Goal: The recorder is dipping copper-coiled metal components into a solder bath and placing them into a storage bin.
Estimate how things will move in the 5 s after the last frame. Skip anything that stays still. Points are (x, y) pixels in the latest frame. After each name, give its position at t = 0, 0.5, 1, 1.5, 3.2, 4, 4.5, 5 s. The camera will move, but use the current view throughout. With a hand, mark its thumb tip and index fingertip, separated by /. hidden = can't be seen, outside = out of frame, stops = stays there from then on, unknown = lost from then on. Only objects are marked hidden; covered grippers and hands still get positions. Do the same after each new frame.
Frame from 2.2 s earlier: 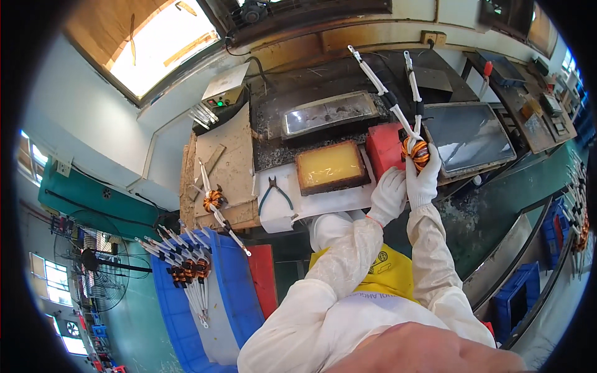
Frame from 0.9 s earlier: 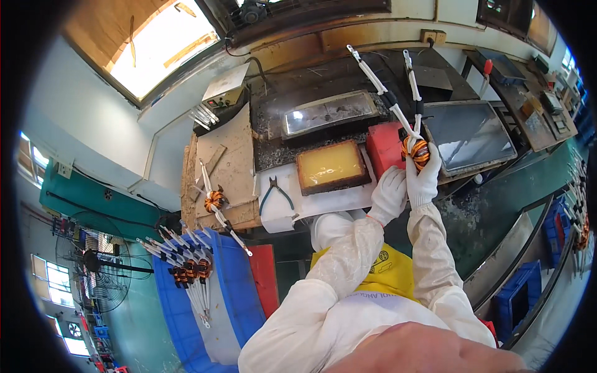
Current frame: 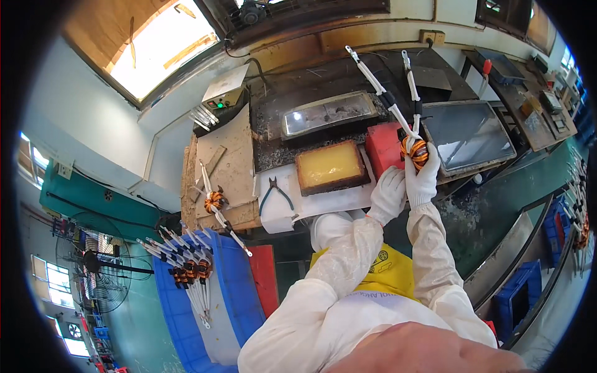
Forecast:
copper toroidal coil with white leads: (415, 151) (415, 151) (416, 151) (453, 164) (560, 276) (550, 314) (553, 311) (564, 293)
right hand: (410, 159)/(429, 145) (410, 159)/(429, 145) (411, 160)/(430, 145) (450, 170)/(465, 153) (559, 280)/(568, 271) (550, 315)/(561, 314) (555, 295)/(562, 311) unknown

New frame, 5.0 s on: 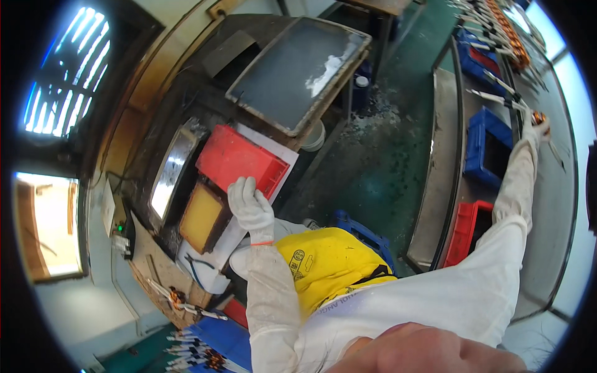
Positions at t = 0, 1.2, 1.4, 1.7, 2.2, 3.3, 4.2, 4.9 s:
copper toroidal coil with white leads: (538, 120) hidden hidden hidden hidden hidden (535, 145) (535, 145)
copper toroidal coil with white leads: (177, 298) (177, 298) (178, 299) (179, 295) (181, 299) (198, 288) (209, 242) (249, 151)
left hand: (255, 190)/(249, 179) (220, 281)/(216, 283) (226, 306)/(227, 309) (222, 306)/(225, 304) (202, 314)/(208, 310) (205, 295)/(209, 297) (209, 272)/(198, 264) (228, 178)/(222, 171)
right hand: (527, 108)/(548, 118) (363, 161)/(358, 149) (279, 219)/(270, 227) (256, 268)/(257, 275) (260, 265)/(259, 274) (262, 268)/(262, 275) (230, 227)/(221, 219) (275, 126)/(265, 132)

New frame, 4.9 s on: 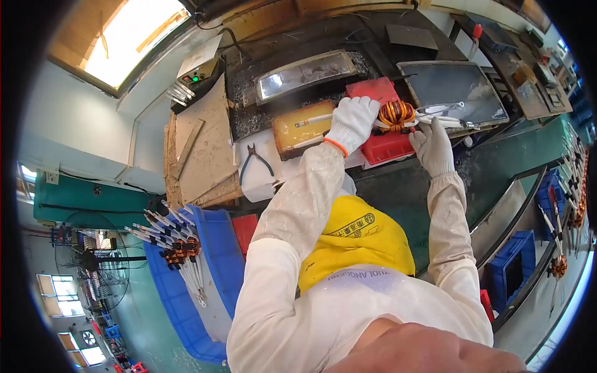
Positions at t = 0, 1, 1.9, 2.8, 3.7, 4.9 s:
copper toroidal coil with white leads: (396, 116) (381, 116) (382, 117) (378, 110) (375, 112) (380, 107)
left hand: (371, 118)/(373, 110) (345, 149)/(346, 145) (286, 137)/(299, 143) (366, 109)/(362, 98) stops
right hand: (436, 118)/(421, 115) (380, 95)/(385, 98) (380, 95)/(385, 98) (379, 89)/(386, 93) (380, 88)/(386, 94) (382, 121)/(378, 92)

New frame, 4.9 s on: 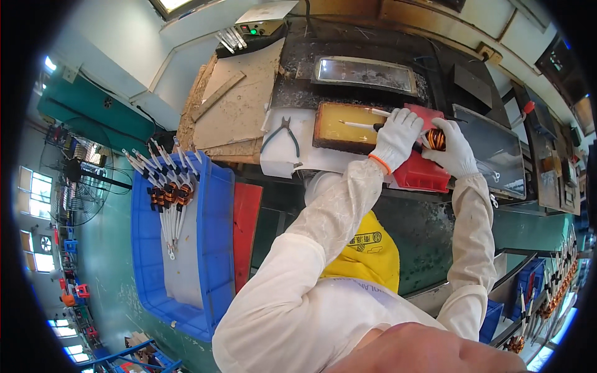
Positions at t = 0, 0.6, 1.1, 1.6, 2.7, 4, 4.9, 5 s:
copper toroidal coil with white leads: (435, 139) (433, 123) (430, 110) (427, 119) (421, 121) stops
left hand: (417, 134)/(419, 124) (289, 179)/(290, 163) (262, 216)/(255, 196) (262, 215)/(256, 196) unknown
right hand: (427, 151)/(435, 123) (422, 131)/(435, 111) (419, 117)/(432, 101) (408, 97)/(404, 79) (410, 100)/(401, 85) (414, 104)/(401, 86) stops

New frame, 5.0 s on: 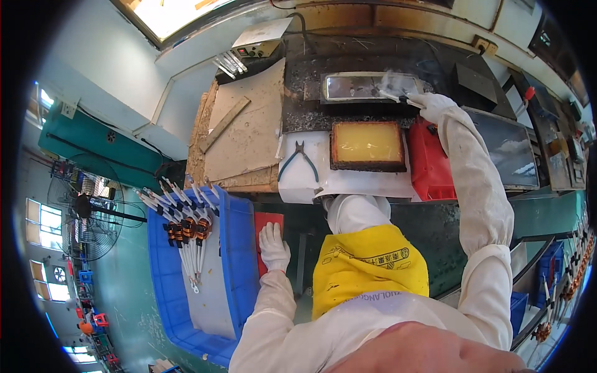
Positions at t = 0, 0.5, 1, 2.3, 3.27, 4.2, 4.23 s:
copper toroidal coil with white leads: (435, 129) (434, 129) (434, 129) (435, 130) (438, 130) (451, 125) (452, 126)
right hand: (425, 113)/(411, 97) (426, 112)/(412, 98) (427, 113)/(413, 100) (428, 112)/(414, 96) (425, 103)/(422, 87) (439, 127)/(449, 117) (441, 128)/(451, 117)

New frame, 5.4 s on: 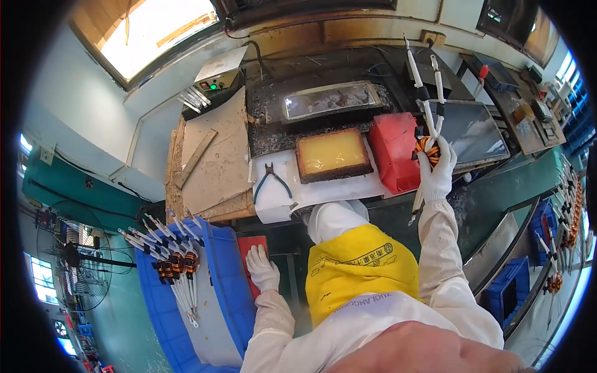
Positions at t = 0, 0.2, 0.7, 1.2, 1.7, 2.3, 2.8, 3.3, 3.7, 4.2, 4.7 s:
right hand: (422, 155)/(441, 137) (422, 156)/(441, 137) (424, 152)/(445, 132) (419, 129)/(436, 101) (425, 129)/(435, 104) (426, 126)/(435, 103) (428, 126)/(434, 104) (431, 125)/(436, 104) (431, 125)/(436, 104) (431, 125)/(435, 104) (432, 128)/(436, 114)

